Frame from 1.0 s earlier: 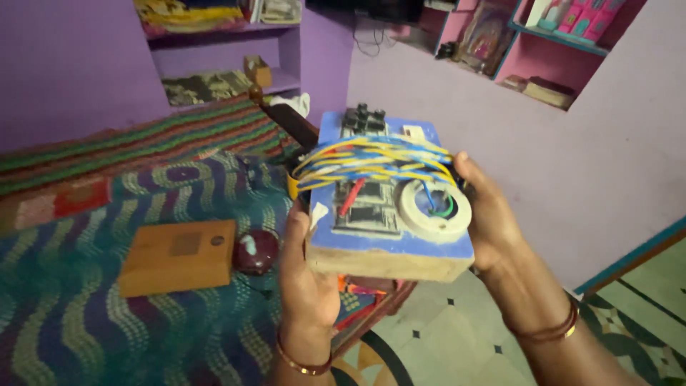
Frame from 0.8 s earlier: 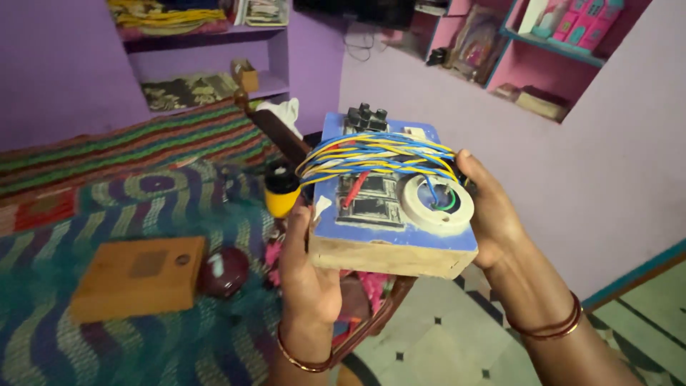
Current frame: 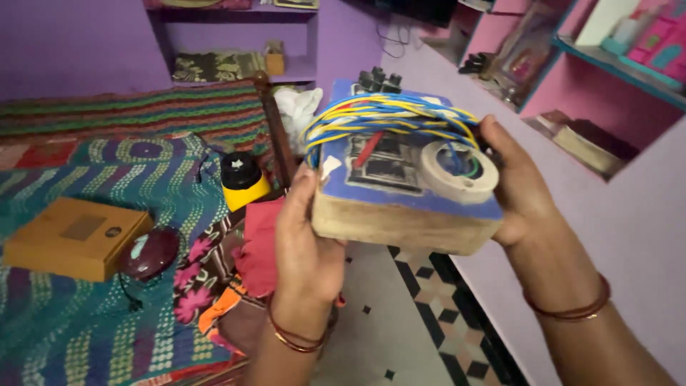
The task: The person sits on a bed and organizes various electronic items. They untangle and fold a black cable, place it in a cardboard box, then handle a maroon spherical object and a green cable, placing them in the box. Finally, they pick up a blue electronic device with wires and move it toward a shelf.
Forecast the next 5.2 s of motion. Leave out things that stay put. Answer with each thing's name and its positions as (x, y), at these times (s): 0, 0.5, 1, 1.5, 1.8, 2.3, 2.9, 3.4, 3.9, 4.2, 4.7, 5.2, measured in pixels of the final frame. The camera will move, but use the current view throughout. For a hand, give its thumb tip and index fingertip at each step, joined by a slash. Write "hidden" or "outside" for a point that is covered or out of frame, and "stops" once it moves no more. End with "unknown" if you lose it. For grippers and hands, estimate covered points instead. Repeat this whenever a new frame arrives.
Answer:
blue switchboard wrapped with wires: (401, 163) (436, 87) (392, 41) (336, 41) (320, 35) (296, 47) (296, 73) (287, 69) (282, 62) stops
left hand: (305, 175)/(322, 153) (404, 70)/(409, 57) (381, 12)/(382, 6) (331, 14)/(320, 18) (311, 18)/(301, 18) (284, 29)/(275, 30) (284, 64)/(276, 64) (284, 59)/(269, 56) (279, 64)/(275, 65) (284, 43)/(280, 46) outside outside
right hand: (489, 116)/(454, 124) (497, 39)/(472, 46) outside/(420, 3) (362, 7)/(352, 17) (340, 7)/(331, 16) (306, 27)/(304, 31) (302, 56)/(305, 61) (294, 59)/(296, 61) (288, 63)/(286, 52) (281, 44)/(281, 39) outside outside

